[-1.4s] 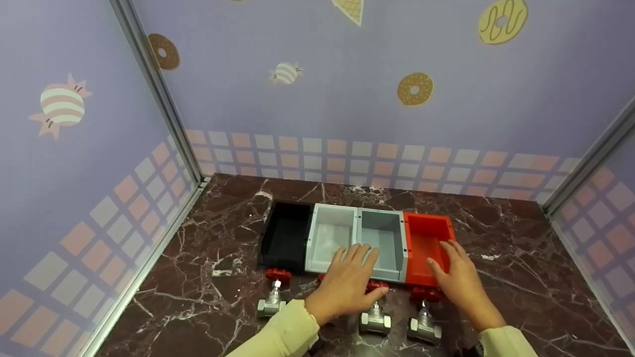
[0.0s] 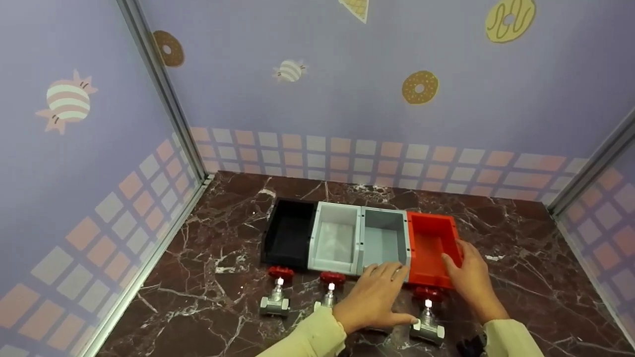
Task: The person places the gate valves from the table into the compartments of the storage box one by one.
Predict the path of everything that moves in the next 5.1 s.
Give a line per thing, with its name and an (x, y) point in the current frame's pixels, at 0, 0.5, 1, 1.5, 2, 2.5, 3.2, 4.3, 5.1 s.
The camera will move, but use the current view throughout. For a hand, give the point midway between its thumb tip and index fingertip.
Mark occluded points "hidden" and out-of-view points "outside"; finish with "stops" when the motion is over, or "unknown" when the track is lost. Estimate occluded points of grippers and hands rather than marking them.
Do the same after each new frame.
left hand: (411, 286) (416, 298) (419, 301) (422, 304) (423, 306) (424, 308) (420, 310) stops

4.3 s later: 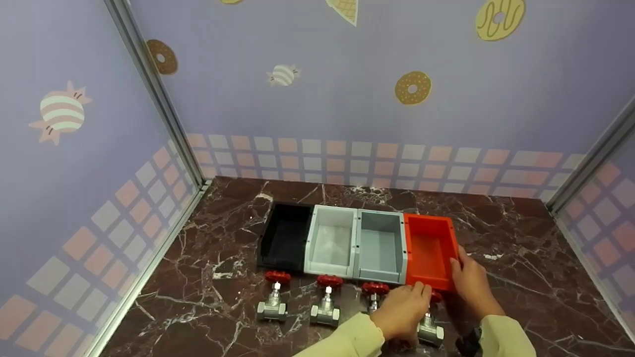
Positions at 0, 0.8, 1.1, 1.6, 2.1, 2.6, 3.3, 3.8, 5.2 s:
silver gate valve with red handwheel: (430, 318) (430, 318) (430, 316) (431, 307) (432, 298) (433, 289) (434, 281) (434, 276) (434, 265)
left hand: (418, 316) (419, 315) (419, 314) (420, 306) (420, 298) (423, 288) (424, 279) (424, 273) (426, 261)

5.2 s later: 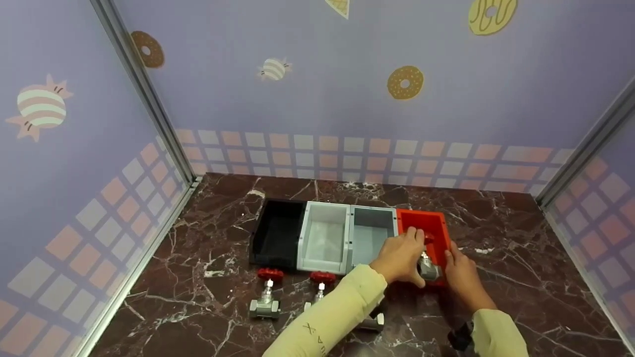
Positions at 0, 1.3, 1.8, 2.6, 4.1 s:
left hand: (418, 256) (420, 248) (420, 244) (420, 242) (414, 239)

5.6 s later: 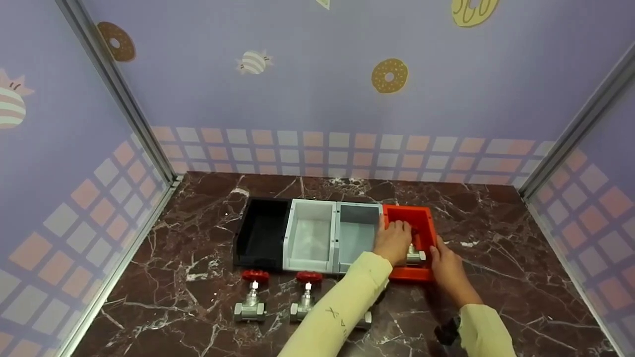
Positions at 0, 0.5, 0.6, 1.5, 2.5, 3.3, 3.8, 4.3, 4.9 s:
left hand: (401, 231) (400, 230) (400, 229) (403, 235) (395, 233) (380, 237) (374, 238) (367, 241) (361, 248)
right hand: (429, 237) (428, 236) (428, 235) (428, 233) (424, 223) (408, 227) (398, 231) (391, 234) (387, 235)

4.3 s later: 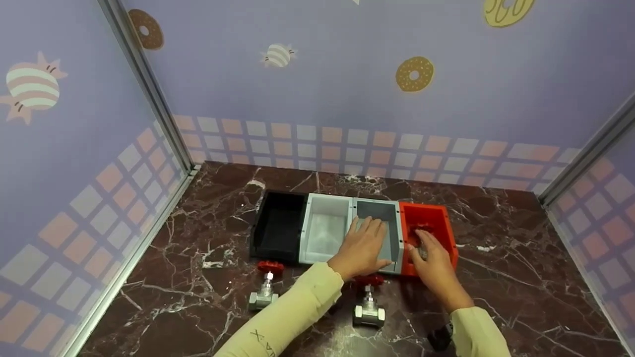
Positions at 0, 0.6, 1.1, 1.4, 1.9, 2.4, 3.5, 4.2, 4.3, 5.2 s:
left hand: (384, 239) (377, 246) (375, 251) (372, 254) (370, 259) (372, 268) (367, 293) stops

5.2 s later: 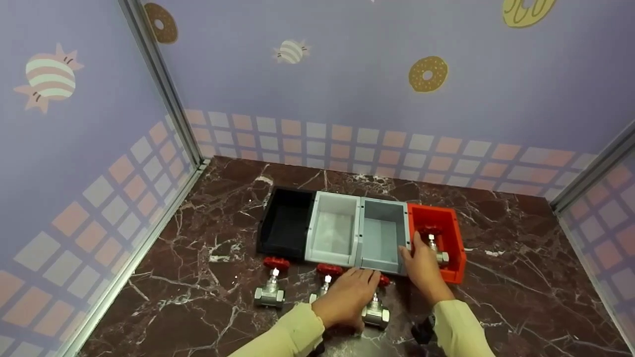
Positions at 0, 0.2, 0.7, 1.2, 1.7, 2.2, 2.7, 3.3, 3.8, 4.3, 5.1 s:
silver gate valve with red handwheel: (375, 300) (375, 300) (375, 301) (376, 300) (377, 296) (378, 288) (379, 281) (381, 272) (382, 268) (383, 265) (384, 259)
left hand: (368, 295) (368, 295) (368, 296) (369, 296) (371, 294) (371, 284) (373, 278) (373, 271) (374, 266) (375, 264) (375, 257)

